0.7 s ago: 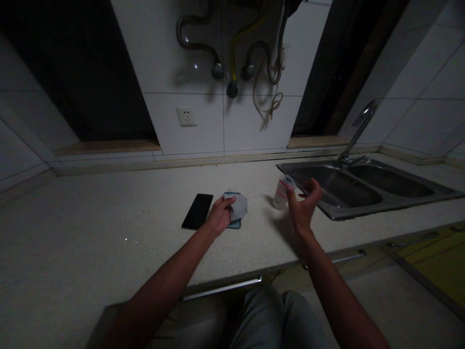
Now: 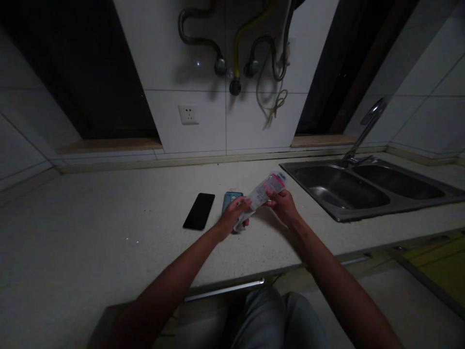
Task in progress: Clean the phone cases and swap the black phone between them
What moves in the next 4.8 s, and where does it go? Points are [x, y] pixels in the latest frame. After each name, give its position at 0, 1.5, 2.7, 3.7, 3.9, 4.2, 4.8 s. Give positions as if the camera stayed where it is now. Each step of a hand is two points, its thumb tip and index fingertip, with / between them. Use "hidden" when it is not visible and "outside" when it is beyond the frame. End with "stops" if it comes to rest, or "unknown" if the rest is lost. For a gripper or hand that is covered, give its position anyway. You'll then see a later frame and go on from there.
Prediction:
clear bottle with pink label: [264, 192] [276, 189] [267, 198] [264, 197] [264, 197] [262, 199] [289, 187]
white cleaning wipe: [240, 220] [237, 214] [247, 222] [235, 219] [234, 219] [231, 219] [227, 205]
left hand: [250, 200]/[251, 203] [241, 201]/[239, 198] [244, 214]/[247, 203] [240, 195]/[243, 202] unknown
right hand: [266, 191]/[265, 189] [285, 184]/[281, 182] [261, 200]/[262, 198] [257, 201]/[258, 198] [255, 202]/[256, 200] [254, 204]/[253, 202] [281, 187]/[285, 188]

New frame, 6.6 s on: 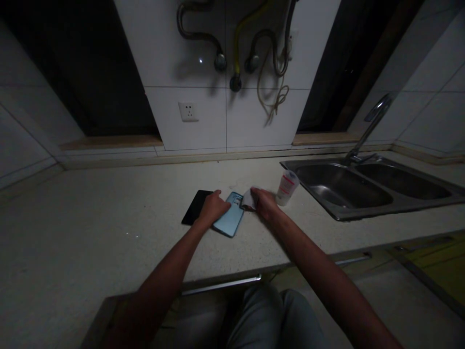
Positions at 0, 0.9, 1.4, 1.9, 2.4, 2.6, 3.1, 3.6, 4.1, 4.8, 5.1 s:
white cleaning wipe: [248, 199] [246, 188] [228, 199] [240, 216] [232, 194] [227, 194] [233, 224] [251, 207] [254, 228] [260, 181] [250, 189]
left hand: [228, 205]/[226, 196] [225, 189]/[238, 189] [222, 190]/[239, 190] [220, 191]/[236, 192] [230, 192]/[241, 191] [228, 191]/[239, 189] [221, 190]/[239, 193] [224, 190]/[239, 195] [236, 191]/[234, 192] [230, 192]/[240, 193] [226, 190]/[238, 192]
right hand: [250, 188]/[252, 191] [245, 192]/[240, 192] [229, 216]/[221, 212] [246, 230]/[240, 227] [236, 204]/[232, 195] [229, 208]/[223, 198] [251, 241]/[233, 235] [256, 199]/[252, 202] [238, 204]/[235, 208] [256, 185]/[266, 171] [238, 204]/[231, 191]

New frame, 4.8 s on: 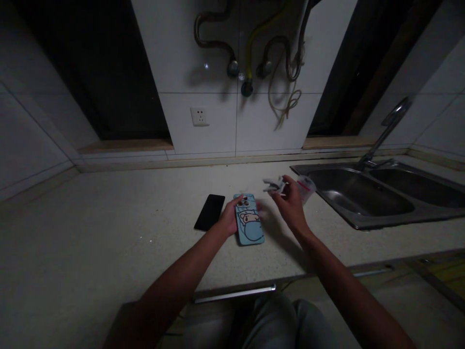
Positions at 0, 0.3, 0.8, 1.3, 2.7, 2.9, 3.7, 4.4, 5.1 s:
white cleaning wipe: [275, 186] [264, 194] [246, 209] [252, 222] [249, 234] [253, 232] [255, 202] [239, 204] [259, 234]
left hand: [242, 196]/[253, 198] [238, 194]/[251, 197] [233, 194]/[252, 199] [235, 195]/[253, 197] [235, 196]/[252, 197] [235, 196]/[252, 197] [240, 197]/[252, 196] [228, 192]/[247, 196] [233, 196]/[250, 196]
right hand: [271, 191]/[280, 176] [251, 209]/[243, 196] [239, 237]/[230, 225] [258, 247]/[247, 234] [260, 263]/[244, 259] [265, 246]/[254, 239] [259, 201]/[257, 204] [239, 222]/[235, 226] [271, 247]/[262, 247]

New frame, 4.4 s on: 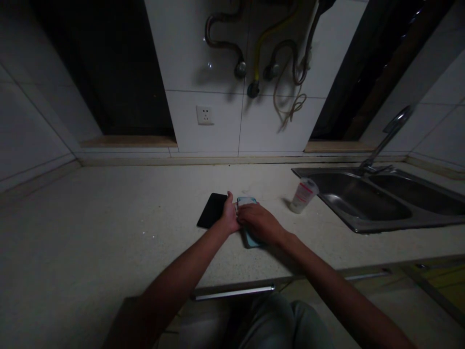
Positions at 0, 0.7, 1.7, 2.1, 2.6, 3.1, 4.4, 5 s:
white cleaning wipe: [243, 204] [261, 233] hidden hidden [273, 251] [262, 244] [242, 215] [249, 212]
blue cartoon phone case: [251, 223] [253, 219] [261, 217] [269, 218] [267, 213] stops
black-screened phone with white back: [212, 210] [212, 210] [212, 210] [212, 209] [221, 211] [240, 206] stops
left hand: [231, 192]/[250, 197] [235, 195]/[252, 196] [250, 195]/[250, 191] [230, 203]/[223, 194] [235, 199]/[220, 193] [230, 186]/[247, 192] [223, 189]/[243, 191] [224, 189]/[245, 191]
right hand: [241, 221]/[237, 225] [273, 247]/[264, 246] [266, 220]/[264, 224] [279, 218]/[280, 216] [258, 225]/[257, 215] [249, 219]/[252, 226] [246, 238]/[233, 228] [253, 222]/[246, 214]

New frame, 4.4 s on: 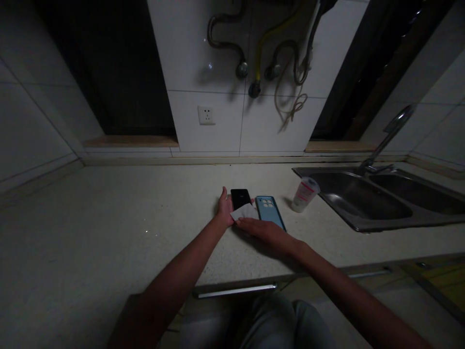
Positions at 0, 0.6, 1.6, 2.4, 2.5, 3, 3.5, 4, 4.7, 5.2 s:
white cleaning wipe: [244, 213] [250, 211] [236, 197] [248, 209] [248, 201] [244, 186] [251, 189] [259, 191] [239, 198] [237, 204]
black-screened phone with white back: [242, 206] [242, 208] [239, 204] [243, 207] [243, 207] [245, 209] [245, 211] [244, 209] [246, 218] [231, 200]
left hand: [225, 188]/[245, 190] [225, 188]/[246, 190] [219, 187]/[242, 189] [226, 188]/[247, 188] [230, 189]/[246, 188] [235, 190]/[250, 191] [237, 191]/[253, 194] [236, 191]/[252, 194] [231, 189]/[254, 195] [213, 189]/[230, 186]
right hand: [248, 236]/[235, 226] [255, 220]/[247, 212] [232, 212]/[225, 208] [254, 214]/[245, 209] [252, 208]/[245, 199] [245, 188]/[244, 186] [250, 185]/[251, 196] [257, 188]/[256, 191] [242, 198]/[238, 191] [238, 218]/[228, 217]

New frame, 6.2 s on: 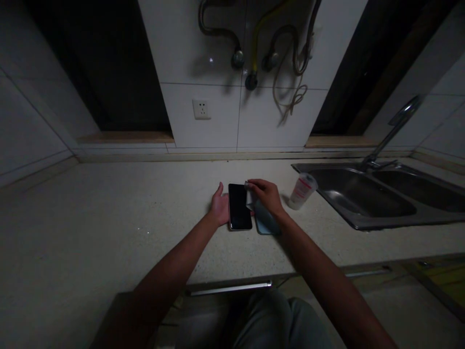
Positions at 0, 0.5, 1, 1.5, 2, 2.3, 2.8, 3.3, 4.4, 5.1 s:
white cleaning wipe: [250, 197] [244, 226] [246, 191] [247, 189] [247, 188] [248, 187] [248, 183] [238, 200] hidden hidden
black-screened phone with white back: [240, 207] [235, 203] [236, 204] [240, 204] [243, 201] [242, 199] [239, 200] [240, 204] [238, 205] [250, 200]
left hand: [223, 183]/[245, 186] [218, 183]/[241, 186] [221, 184]/[240, 187] [227, 182]/[245, 185] [238, 185]/[243, 184] [240, 194]/[232, 184] [236, 193]/[238, 188] [227, 184]/[240, 186] unknown
right hand: [248, 186]/[245, 183] [242, 222]/[235, 219] [245, 193]/[242, 188] [234, 203]/[234, 186] [241, 196]/[239, 181] [246, 192]/[242, 181] [249, 188]/[247, 177] [234, 206]/[227, 201] [243, 191]/[241, 182] [252, 185]/[256, 179]

